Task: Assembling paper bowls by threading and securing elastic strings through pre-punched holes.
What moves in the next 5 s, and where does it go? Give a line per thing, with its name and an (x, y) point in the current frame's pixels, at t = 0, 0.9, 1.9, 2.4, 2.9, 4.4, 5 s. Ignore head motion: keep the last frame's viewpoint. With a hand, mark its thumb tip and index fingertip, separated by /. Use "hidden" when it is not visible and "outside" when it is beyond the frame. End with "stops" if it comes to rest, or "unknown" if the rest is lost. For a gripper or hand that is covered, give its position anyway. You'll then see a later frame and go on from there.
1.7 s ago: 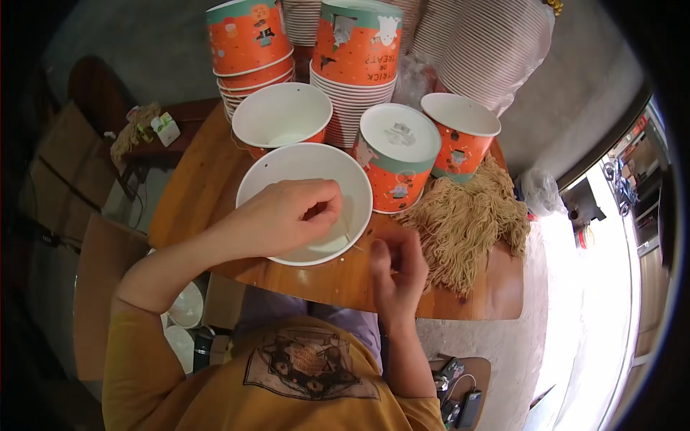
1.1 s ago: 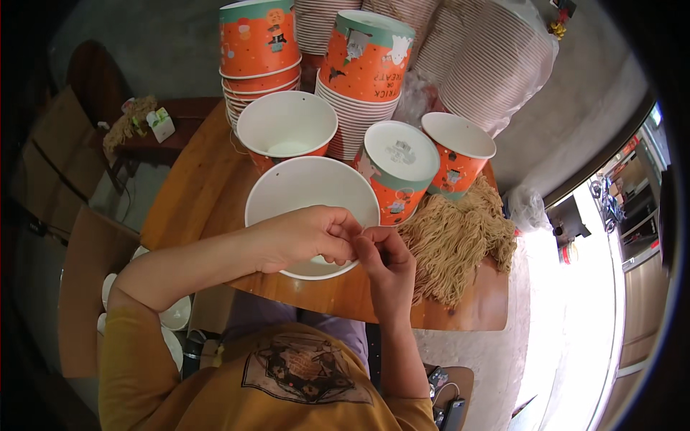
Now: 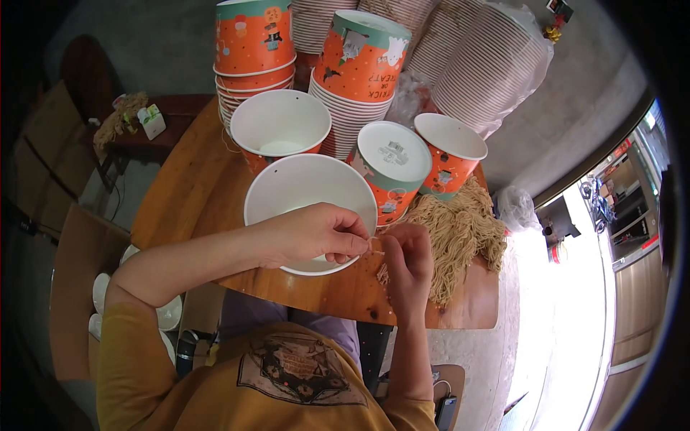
tan elastic string: (374, 248) (362, 251) (360, 250) (360, 256) (361, 258) (370, 259) (362, 263)
left hand: (366, 248)/(364, 254) (356, 245)/(365, 238) (356, 250)/(367, 237) (353, 257)/(358, 249) (357, 255)/(357, 246) (364, 257)/(370, 227) (352, 259)/(359, 244)
right hand: (384, 239)/(387, 235) (363, 261)/(368, 255) (362, 258)/(374, 251) (362, 261)/(373, 259) (360, 265)/(370, 262) (383, 260)/(376, 261) (372, 266)/(379, 264)

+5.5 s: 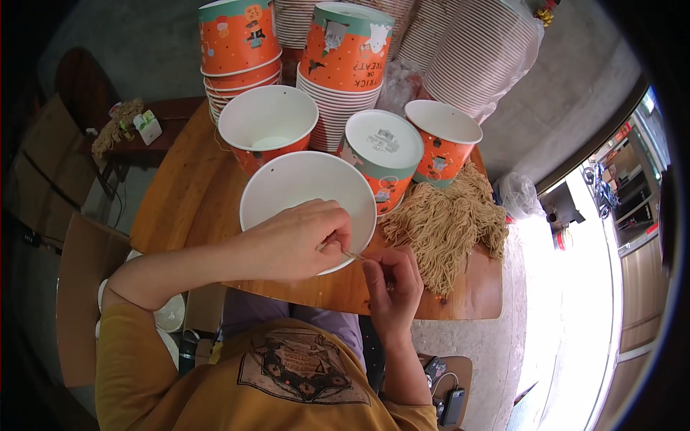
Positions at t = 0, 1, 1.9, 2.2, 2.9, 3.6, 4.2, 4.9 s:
orange Halloween paper bowl: (307, 212) (312, 214) (326, 208) (317, 203) (314, 207) (296, 221) (285, 219) (285, 219)
tan elastic string: (355, 256) (359, 259) (309, 225) (303, 220) (297, 223) (346, 197) (317, 200) (345, 220)
left hand: (336, 250)/(335, 245) (343, 246)/(339, 233) (300, 237)/(293, 232) (278, 235)/(276, 232) (261, 255)/(276, 250) (242, 204)/(239, 201) (336, 279)/(344, 203) (367, 309)/(361, 273)
right hand: (365, 262)/(371, 255) (367, 278)/(377, 272) (320, 221)/(328, 221) (326, 203)/(336, 205) (317, 207)/(326, 211) (442, 187)/(431, 183) (405, 184)/(389, 162) (415, 223)/(402, 209)

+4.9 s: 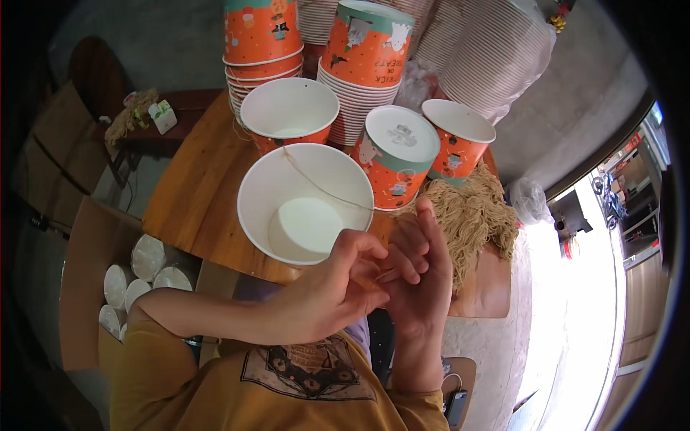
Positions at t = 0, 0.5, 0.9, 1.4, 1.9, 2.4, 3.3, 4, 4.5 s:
tan elastic string: (367, 207) (375, 208) (372, 209) (370, 207) (371, 201) (372, 202) (349, 177) (365, 207) (353, 214)
left hand: (384, 295)/(381, 259) (333, 303)/(332, 291) (328, 295)/(323, 279) (303, 260)/(313, 245) (309, 265)/(322, 245) (315, 250)/(329, 228) (345, 225)/(340, 222) (359, 229)/(355, 232) (360, 229)/(364, 229)
right hand: (433, 213)/(422, 199) (405, 235)/(402, 225) (337, 301)/(343, 278) (344, 283)/(356, 280) (339, 271)/(351, 271) (336, 261)/(347, 259) (337, 253)/(344, 253) (368, 251)/(371, 236) (366, 230)/(367, 219)

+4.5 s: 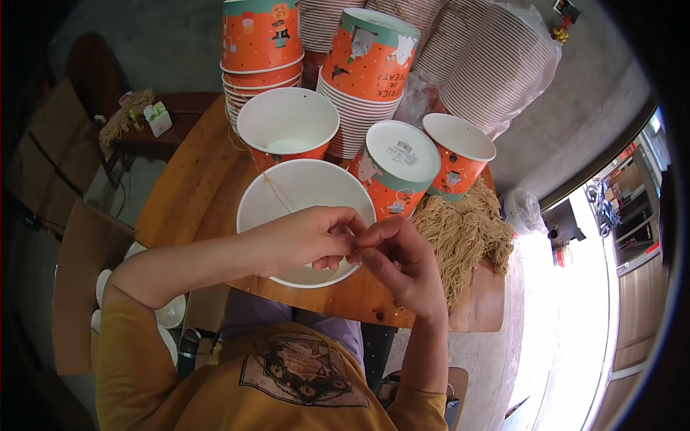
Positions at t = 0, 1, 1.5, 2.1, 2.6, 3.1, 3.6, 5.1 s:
orange Halloween paper bowl: (306, 221) (314, 220) (313, 220) (315, 220) (319, 219) (317, 221) (316, 221) (328, 224)
tan elastic string: (350, 235) (372, 237) (373, 244) (369, 245) (371, 245) (372, 255) (370, 254) (377, 252)
left hand: (357, 251)/(361, 250) (370, 248)/(368, 253) (361, 247)/(367, 246) (357, 261)/(366, 248) (352, 264)/(356, 253) (356, 263)/(355, 251) (353, 262)/(352, 255) (370, 266)/(374, 231)
right hand: (364, 252)/(365, 241) (365, 263)/(380, 256) (363, 268)/(368, 262) (363, 265)/(374, 258) (363, 266)/(374, 263) (364, 268)/(373, 268) (363, 270)/(372, 269) (375, 266)/(377, 261)

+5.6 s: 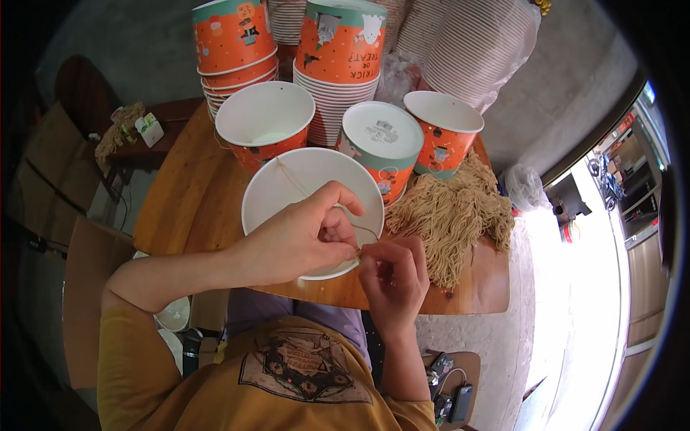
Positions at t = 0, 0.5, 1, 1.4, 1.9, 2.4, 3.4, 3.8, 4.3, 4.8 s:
orange Halloween paper bowl: (313, 213) (307, 211) (309, 211) (310, 210) (308, 209) (304, 209) (317, 205) (317, 204) (194, 231) outside
tan elastic string: (367, 230) (364, 226) (369, 227) (369, 225) (369, 230) (357, 222) (322, 191) (325, 191) hidden hidden
left hand: (352, 254)/(358, 217) (352, 252)/(359, 216) (352, 252)/(363, 222) (349, 252)/(348, 241) (351, 251)/(347, 241) (334, 267)/(330, 249) (296, 249)/(286, 247) (289, 265)/(286, 253) (157, 166)/(170, 144) (157, 152)/(166, 147)
right hand: (363, 255)/(372, 248) (365, 255)/(367, 246) (369, 248)/(378, 246) (376, 246)/(383, 247) (361, 262)/(371, 250) (379, 269)/(385, 258) (331, 200)/(338, 208) (324, 203)/(333, 208) (250, 207)/(259, 201) (264, 5)/(261, 18)

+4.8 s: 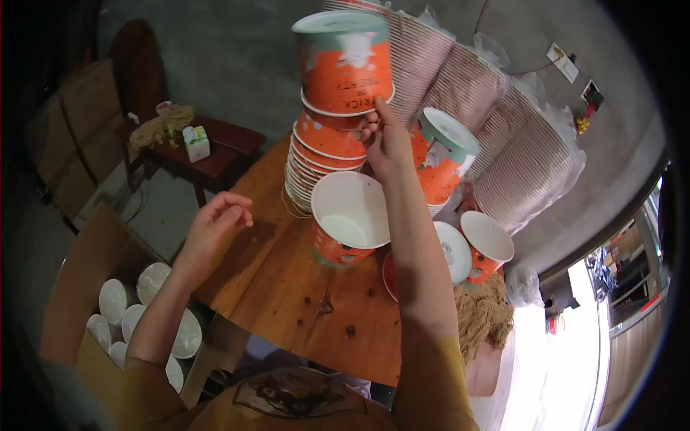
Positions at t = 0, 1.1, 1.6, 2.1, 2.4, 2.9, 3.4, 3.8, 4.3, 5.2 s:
orange Halloween paper bowl: (345, 62) (334, 107) stops
orange Halloween paper bowl: (437, 262) (438, 291) (382, 366) (419, 324) (431, 295) (426, 290) stops
orange Halloween paper bowl: (349, 219) (350, 238) (362, 256) (355, 253) stops
tan elastic string: hidden hidden hidden hidden hidden hidden (429, 358) (406, 353) (371, 352) (367, 321)
left hand: (236, 206)/(246, 203) (307, 251)/(321, 248) (336, 318)/(353, 294) (385, 354)/(403, 340) (397, 321)/(422, 291) (392, 337)/(422, 315) (428, 366)/(436, 348) (398, 362)/(402, 358) (347, 355)/(346, 356) (361, 323)/(355, 316)
right hand: (379, 95)/(374, 109) (484, 309)/(482, 304) (457, 335)/(436, 314) (460, 320)/(449, 315) (469, 324)/(466, 322) (455, 332)/(457, 335) (446, 348)/(442, 351) (419, 351)/(416, 354) (406, 340)/(412, 337) (365, 323)/(369, 323)

